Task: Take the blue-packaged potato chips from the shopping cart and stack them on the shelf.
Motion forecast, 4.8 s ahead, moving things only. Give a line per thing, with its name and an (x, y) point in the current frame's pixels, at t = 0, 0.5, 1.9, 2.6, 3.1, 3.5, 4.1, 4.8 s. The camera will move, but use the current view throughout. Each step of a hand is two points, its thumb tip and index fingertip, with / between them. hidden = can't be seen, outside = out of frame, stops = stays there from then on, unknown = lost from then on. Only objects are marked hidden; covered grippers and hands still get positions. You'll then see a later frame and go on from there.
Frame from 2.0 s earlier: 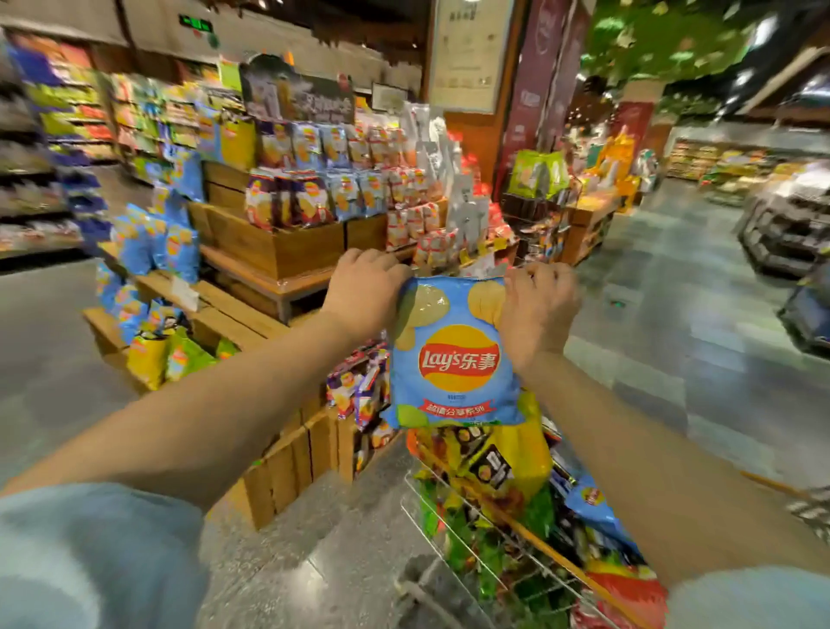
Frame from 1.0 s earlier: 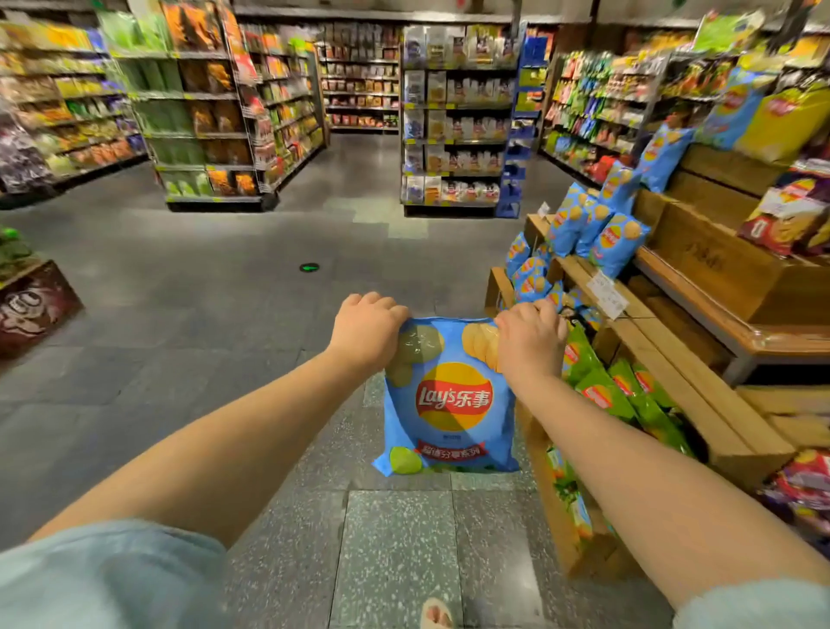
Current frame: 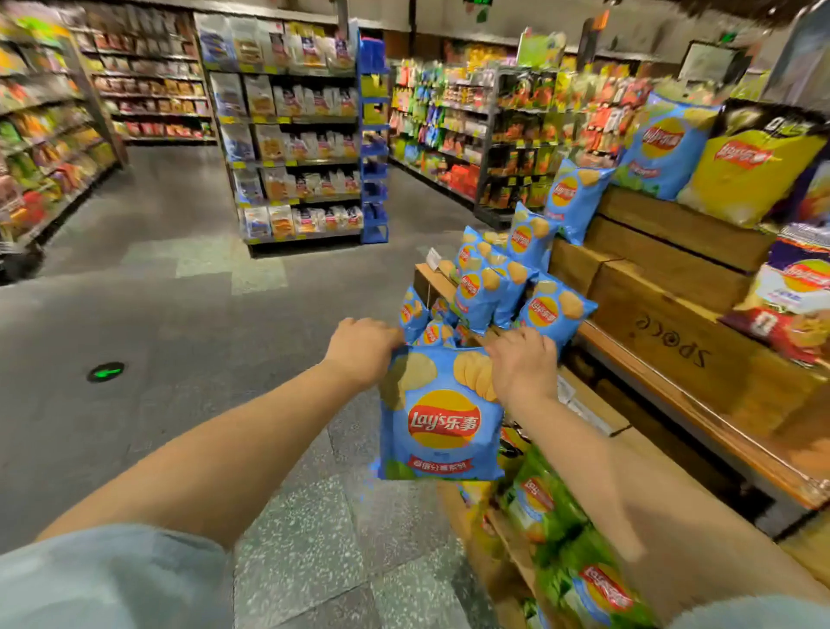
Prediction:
blue Lay's chip bag: (441, 415) (466, 307) (513, 279) (518, 260) (518, 260) hidden hidden hidden
left hand: (398, 344)/(400, 342) (438, 270)/(444, 272) (522, 279)/(526, 288) (556, 280)/(585, 277) (626, 357)/(681, 370) (711, 539)/(813, 583) unknown
right hand: (497, 367)/(497, 367) (515, 284)/(512, 293) (551, 297)/(554, 307) (560, 290)/(585, 305) (626, 373)/(673, 408) (730, 585)/outside unknown

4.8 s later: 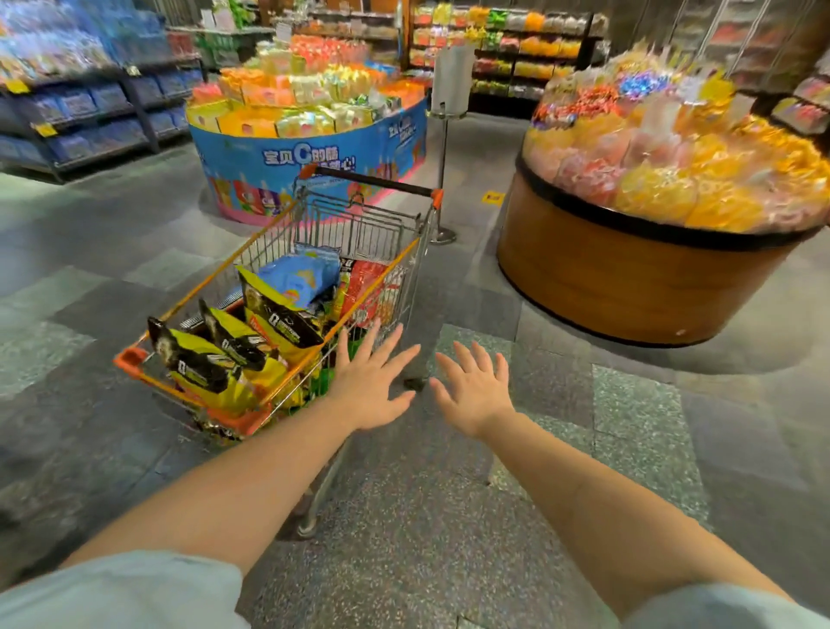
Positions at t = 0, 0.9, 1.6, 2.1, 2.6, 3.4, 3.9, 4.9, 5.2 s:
blue Lay's chip bag: (296, 276) (296, 276) (293, 280) (298, 287) (299, 261) (307, 247) (284, 209) (245, 478) outside
left hand: (417, 385)/(419, 336) (317, 257)/(305, 234) (280, 297)/(277, 304) (279, 302)/(279, 312) (293, 267)/(297, 269) (261, 231)/(262, 227) (232, 167)/(223, 170) outside unknown
right hand: (432, 375)/(438, 348) (340, 243)/(338, 233) (314, 283)/(301, 272) (337, 309)/(321, 297) (318, 260)/(312, 261) (327, 200)/(327, 206) (315, 152)/(313, 161) (156, 307)/(154, 331) unknown

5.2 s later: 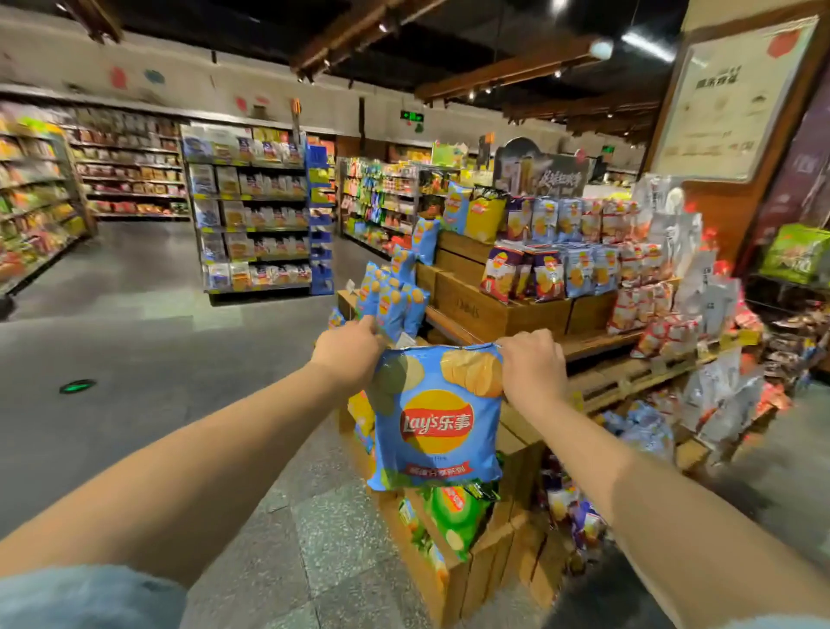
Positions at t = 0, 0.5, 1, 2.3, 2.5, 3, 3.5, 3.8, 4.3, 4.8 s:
blue Lay's chip bag: (437, 418) (319, 358) (332, 281) (410, 242) (417, 243) (421, 257) (420, 270) (421, 274) (422, 274) (414, 264)
left hand: (366, 352)/(368, 345) (271, 318)/(275, 316) (306, 255)/(305, 256) (399, 221)/(403, 223) (409, 221)/(414, 224) (416, 234)/(418, 238) (415, 248)/(416, 252) (416, 253)/(423, 255) (414, 256)/(424, 253) (407, 246)/(414, 249)
right hand: (512, 344)/(499, 344) (379, 336)/(371, 330) (372, 254)/(370, 262) (433, 227)/(436, 226) (436, 230)/(440, 230) (436, 245)/(440, 246) (434, 259)/(438, 260) (435, 262)/(439, 265) (436, 262)/(442, 264) (412, 248)/(418, 245)

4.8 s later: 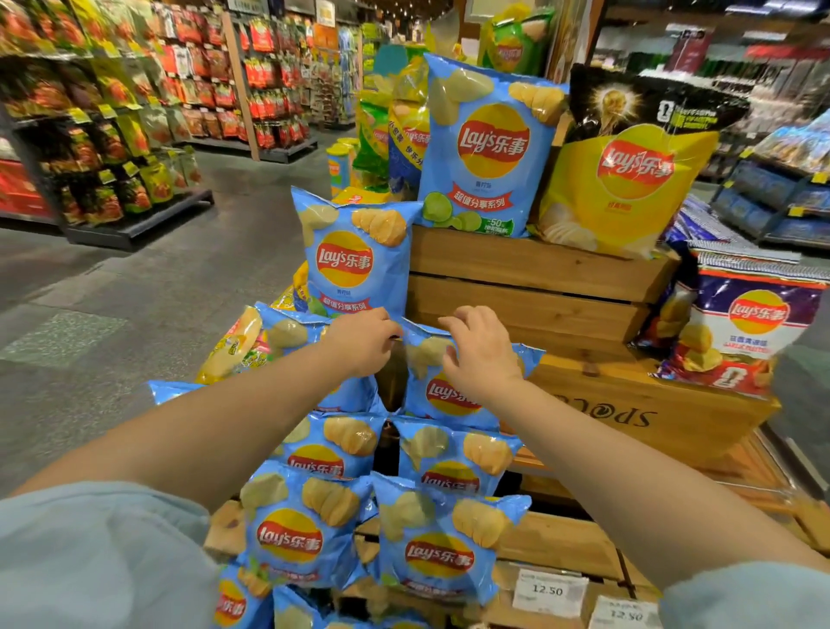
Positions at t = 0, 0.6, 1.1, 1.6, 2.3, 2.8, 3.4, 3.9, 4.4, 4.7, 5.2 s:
blue Lay's chip bag: (298, 528) (298, 528) (291, 530) (291, 527) (280, 495) (282, 418) (373, 270) (482, 225) (477, 271) (476, 284) (478, 281)
left hand: (390, 336)/(399, 327) (264, 431)/(275, 423) (249, 462)/(267, 450) (234, 455)/(249, 454) (238, 423)/(246, 418) (230, 329)/(221, 338) (322, 148)/(321, 155) (431, 123)/(432, 130) (434, 184)/(444, 189) (430, 211)/(442, 210) (441, 242)/(448, 222)
right hand: (450, 351)/(448, 326) (331, 426)/(344, 435) (329, 464)/(337, 459) (345, 473)/(340, 468) (332, 442)/(321, 440) (336, 343)/(337, 346) (449, 170)/(448, 185) (558, 140)/(545, 135) (541, 221)/(534, 218) (531, 260)/(525, 245) (521, 253)/(515, 229)

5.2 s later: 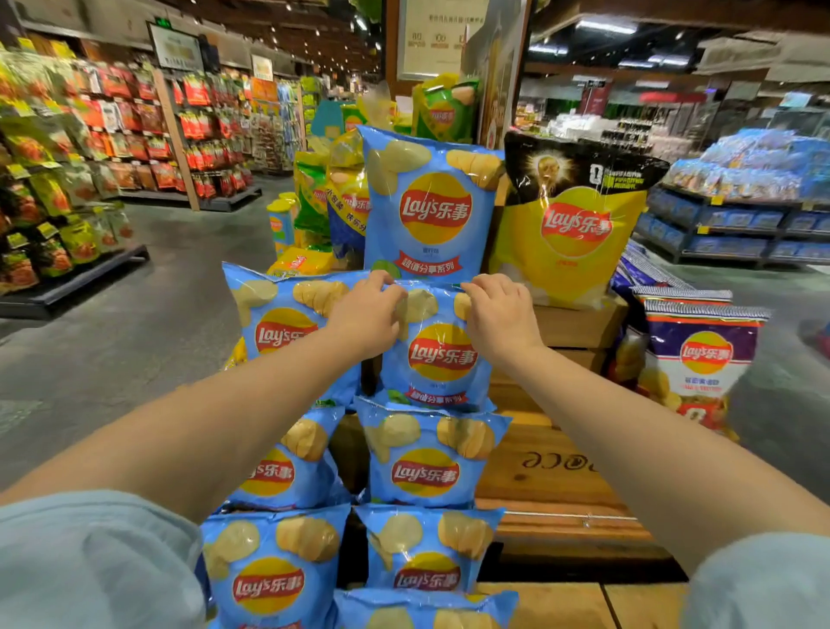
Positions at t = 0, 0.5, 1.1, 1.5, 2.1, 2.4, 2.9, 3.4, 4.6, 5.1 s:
blue Lay's chip bag: (421, 612) (421, 612) outside outside outside outside outside outside (78, 625) (78, 625)
left hand: (396, 314)/(400, 290) (409, 427)/(413, 402) (356, 604)/(361, 586) (332, 606)/(344, 598) (215, 578)/(228, 566) (119, 584)/(134, 572) (24, 565)/(49, 559) (13, 556)/(38, 549) (212, 551)/(224, 487) (439, 620)/(448, 525)
right hand: (479, 318)/(471, 293) (435, 428)/(427, 411) (443, 599)/(461, 621) (459, 624)/outside (339, 587)/(329, 581) (254, 577)/(254, 593) (168, 579)/(148, 597) (128, 571)/(141, 566) (213, 551)/(247, 505) outside/(504, 572)

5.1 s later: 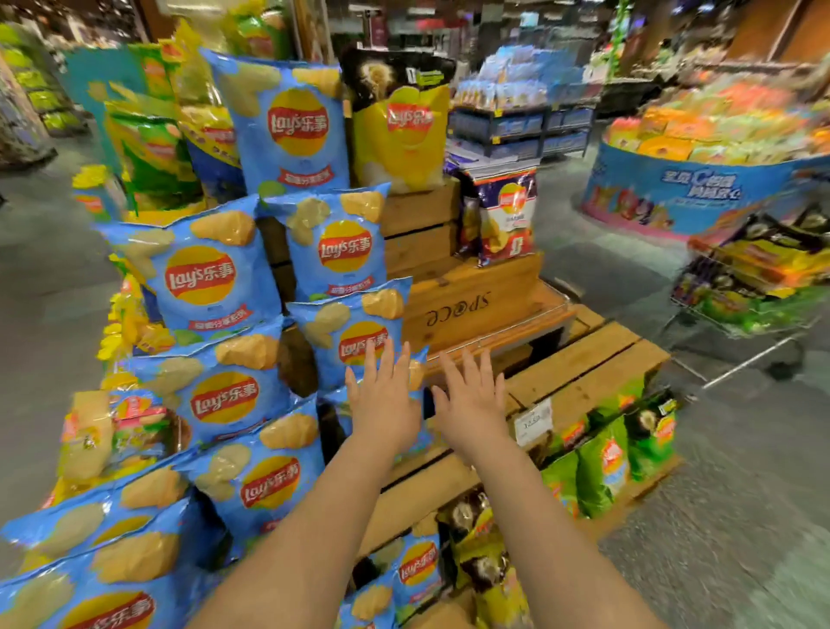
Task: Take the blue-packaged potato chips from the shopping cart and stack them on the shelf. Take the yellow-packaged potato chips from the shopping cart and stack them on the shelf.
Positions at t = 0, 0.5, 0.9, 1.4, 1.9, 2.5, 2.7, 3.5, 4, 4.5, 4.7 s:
yellow and black Lay's chip bag: hidden (827, 235) (827, 235) (827, 235) (827, 235) (827, 235) (827, 235) (829, 231) outside outside outside
left hand: (417, 391)/(402, 336) (665, 384)/(663, 328) (779, 366)/(797, 325) outside outside outside outside (828, 210)/(828, 216) outside outside outside
right hand: (435, 380)/(444, 344) (691, 372)/(707, 346) (802, 350)/(819, 329) outside outside outside outside outside outside outside outside

